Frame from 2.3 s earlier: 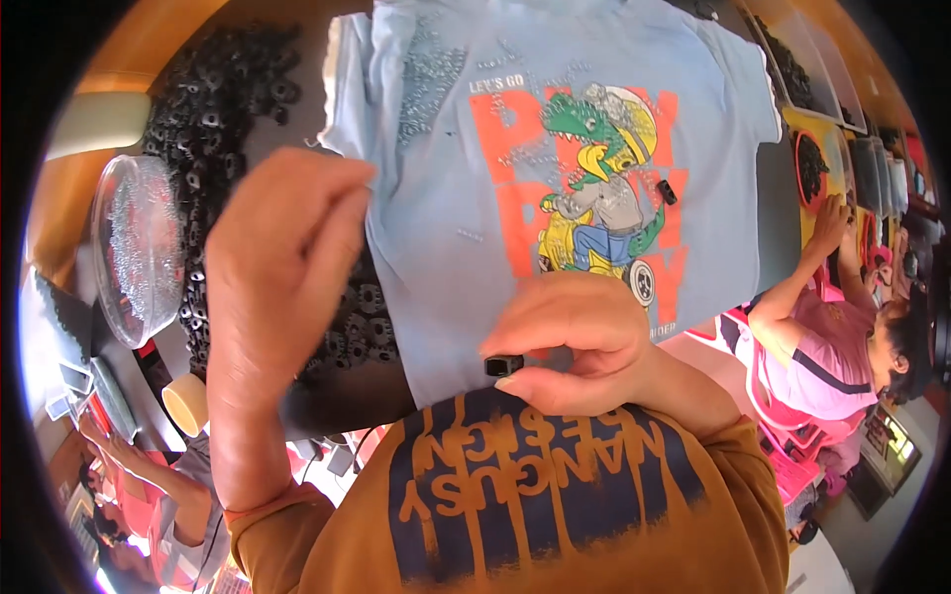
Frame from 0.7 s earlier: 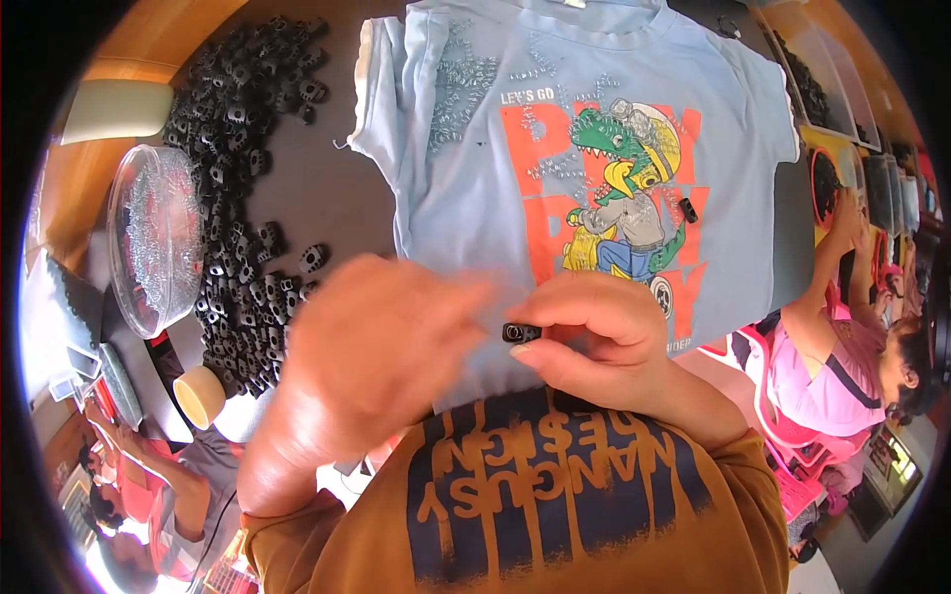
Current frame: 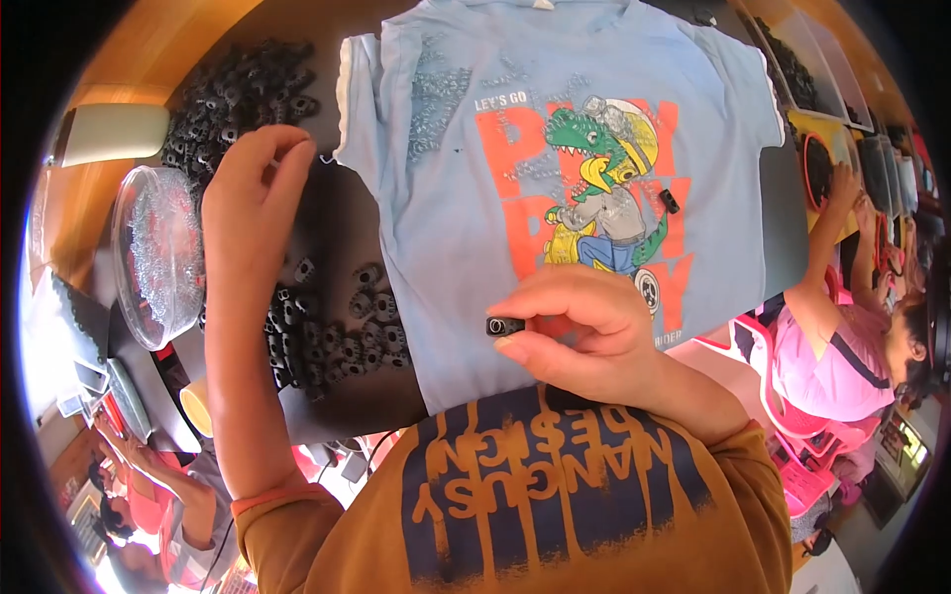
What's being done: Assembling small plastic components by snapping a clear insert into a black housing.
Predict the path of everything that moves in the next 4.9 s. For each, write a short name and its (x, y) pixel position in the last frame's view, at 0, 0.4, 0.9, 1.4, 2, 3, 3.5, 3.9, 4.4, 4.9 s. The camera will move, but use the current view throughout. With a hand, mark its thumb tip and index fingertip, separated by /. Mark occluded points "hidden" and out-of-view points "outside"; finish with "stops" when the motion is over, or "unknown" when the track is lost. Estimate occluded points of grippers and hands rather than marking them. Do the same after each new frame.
black plastic housing: (505, 325) (505, 317) (506, 338) (505, 345) (514, 318) (634, 185) hidden hidden hidden hidden
black plastic plunger insert: hidden (432, 328) (476, 338) (483, 342) (488, 310) (612, 183) hidden hidden hidden hidden
left hand: (299, 152)/(300, 139) (415, 332)/(427, 290) (457, 349)/(472, 311) (459, 347)/(468, 323) (480, 348)/(498, 278) (484, 336)/(485, 267) (445, 352)/(446, 322) (312, 257)/(298, 215) (317, 250)/(314, 201) (422, 346)/(348, 256)
right hand: (501, 346)/(498, 313) (509, 340)/(503, 309) (508, 363)/(498, 336) (507, 363)/(504, 348) (521, 341)/(509, 321) (643, 213)/(616, 167) outside (520, 418)/(493, 386) (521, 378)/(496, 361) (518, 378)/(494, 364)

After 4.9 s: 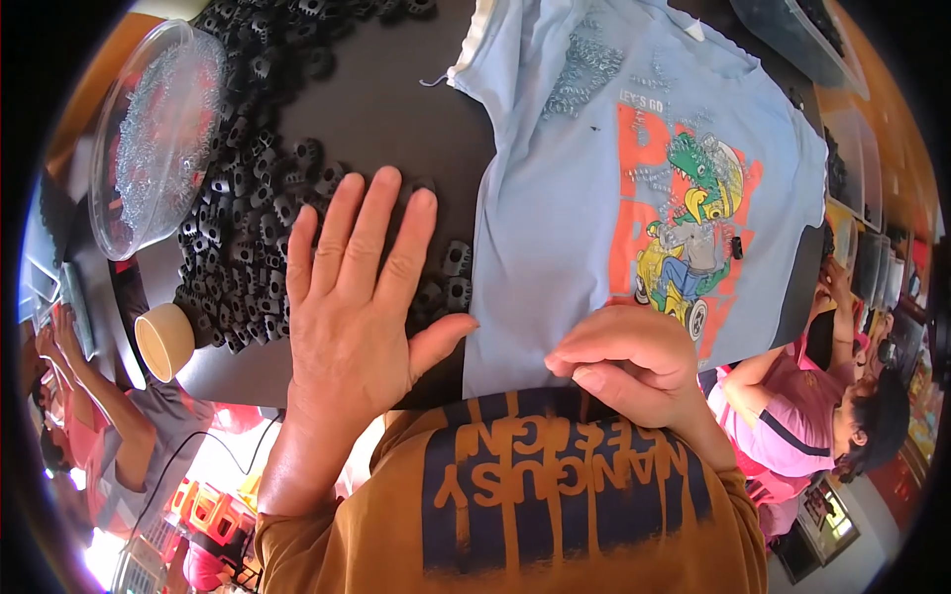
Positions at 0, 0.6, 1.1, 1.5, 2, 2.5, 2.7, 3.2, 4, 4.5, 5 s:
black plastic housing: hidden hidden hidden hidden (587, 337) (571, 351) (570, 354) (572, 352) (625, 331) (609, 350) (578, 372)
small metal spring: hidden hidden hidden hidden hidden (622, 173) (621, 182) (638, 198) (595, 346) (580, 348) hidden
left hand: (468, 323)/(413, 197) (460, 357)/(434, 255) (380, 235)/(389, 180) (409, 219)/(425, 191) (539, 318)/(568, 293) (604, 174)/(610, 157) (605, 180)/(613, 168) (617, 202)/(640, 181) (564, 352)/(605, 321) (542, 358)/(584, 327) (531, 375)/(578, 358)
right hand: (574, 378)/(561, 360) (569, 373)/(557, 355) (570, 370)/(559, 355) (560, 370)/(549, 348) (587, 369)/(589, 330) (572, 375)/(577, 344) (570, 375)/(578, 345) (573, 375)/(579, 345) (636, 339)/(611, 314) (585, 376)/(607, 336) (546, 404)/(572, 364)

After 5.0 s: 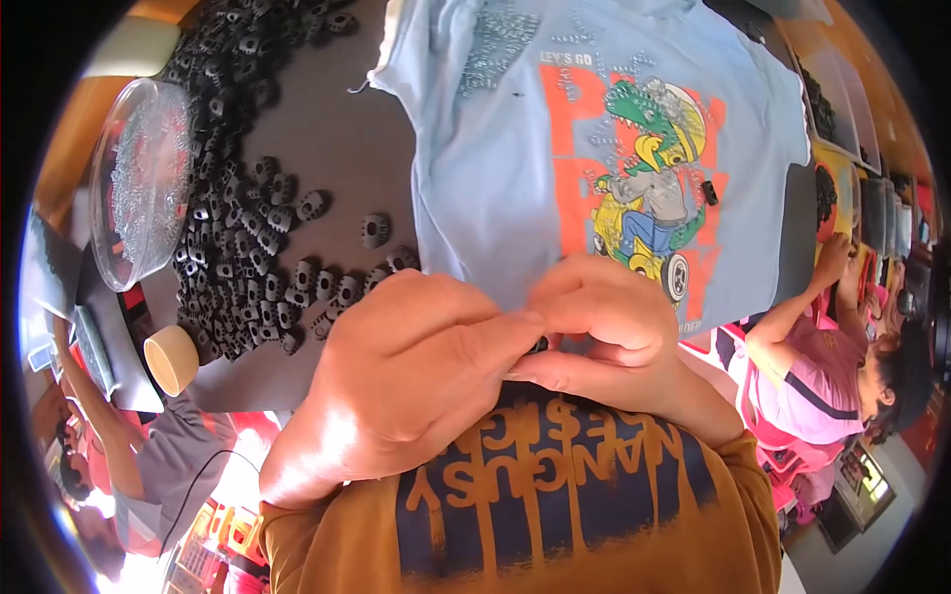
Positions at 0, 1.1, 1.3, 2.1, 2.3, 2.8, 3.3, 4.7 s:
black plastic housing: (538, 343) (532, 333) (537, 327) (544, 329) (544, 325) (548, 325) (533, 325) (508, 327)
small metal spring: hidden (539, 333) (544, 327) (555, 329) (556, 324) (558, 324) (541, 323) hidden
black plastic plunger insert: hidden hidden hidden hidden hidden hidden (251, 296) (488, 328)
bunch of black plastic parts: (349, 282) (384, 256) (354, 277) (386, 264) (385, 252) (357, 266) stops
left hand: (488, 350)/(526, 327) (393, 282)/(356, 203) (293, 240)/(276, 196) (385, 298)/(329, 226) (422, 311)/(378, 235) (265, 296)/(245, 279) (254, 273)/(243, 266) (460, 346)/(468, 322)
right hand: (510, 379)/(528, 335) (516, 362)/(504, 321) (521, 360)/(508, 314) (527, 355)/(513, 313) (530, 351)/(513, 310) (534, 348)/(519, 311) (520, 352)/(517, 311) (510, 348)/(489, 308)

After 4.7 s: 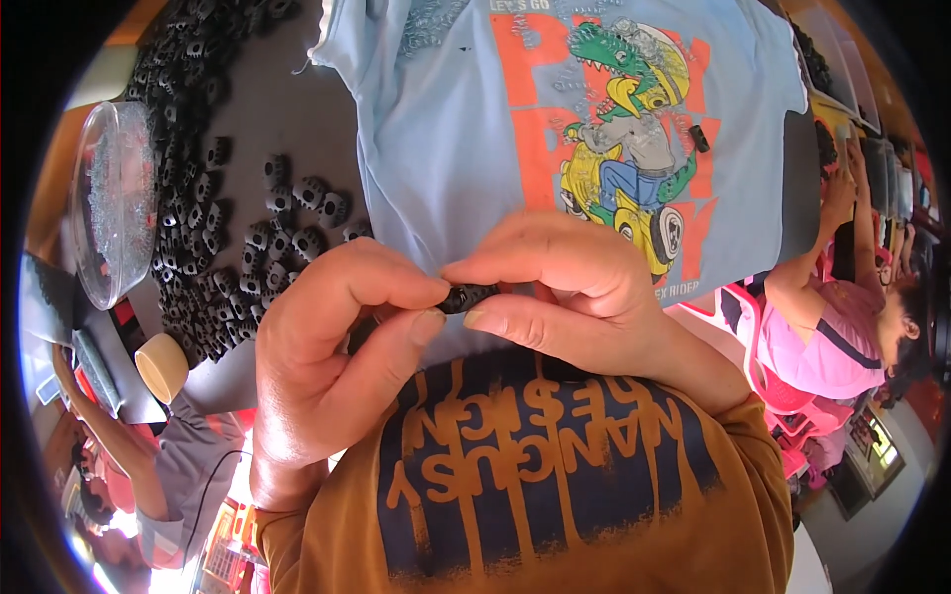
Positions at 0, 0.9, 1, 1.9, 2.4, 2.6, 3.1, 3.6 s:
black plastic housing: (475, 297) (491, 271) (499, 269) (496, 282) (487, 277) (634, 170) hidden hidden
black plastic plunger insert: (450, 300) (470, 270) (484, 269) (474, 284) (465, 277) (604, 167) hidden hidden
left hand: (423, 323)/(426, 295) (449, 302)/(449, 239) (453, 295)/(454, 229) (276, 244)/(262, 232) (279, 227)/(261, 233) (271, 234)/(251, 245) (394, 350)/(377, 329) (457, 375)/(471, 358)
right hand: (482, 321)/(451, 278) (492, 295)/(476, 261) (503, 296)/(484, 260) (496, 310)/(473, 278) (497, 313)/(471, 273) (629, 210)/(606, 141) unknown

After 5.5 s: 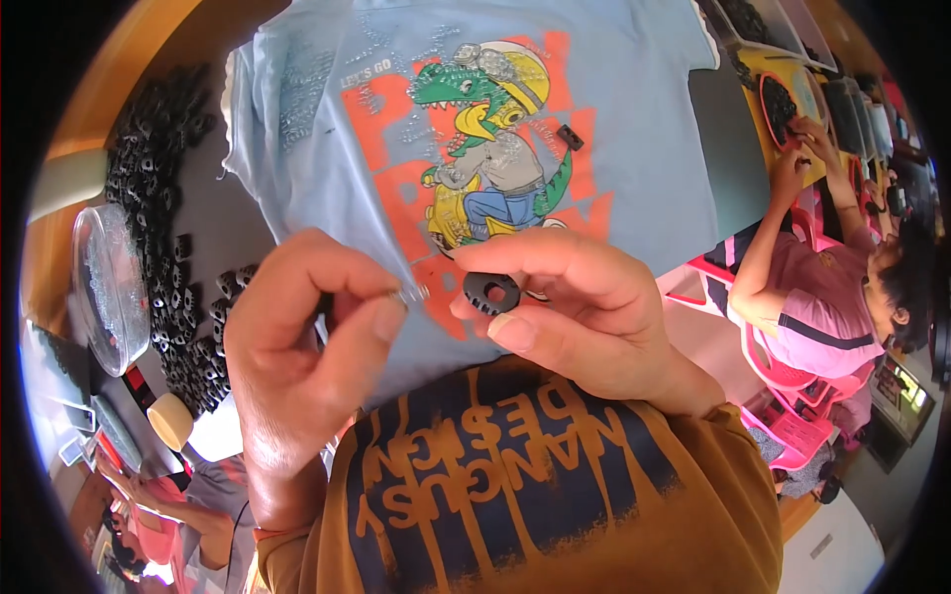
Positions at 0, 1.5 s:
black plastic housing: (490, 293) (437, 377)
small metal spring: (413, 294) (430, 382)
left hand: (379, 300)/(369, 289) (356, 392)/(377, 367)
right hand: (494, 334)/(461, 262) (430, 414)/(424, 364)

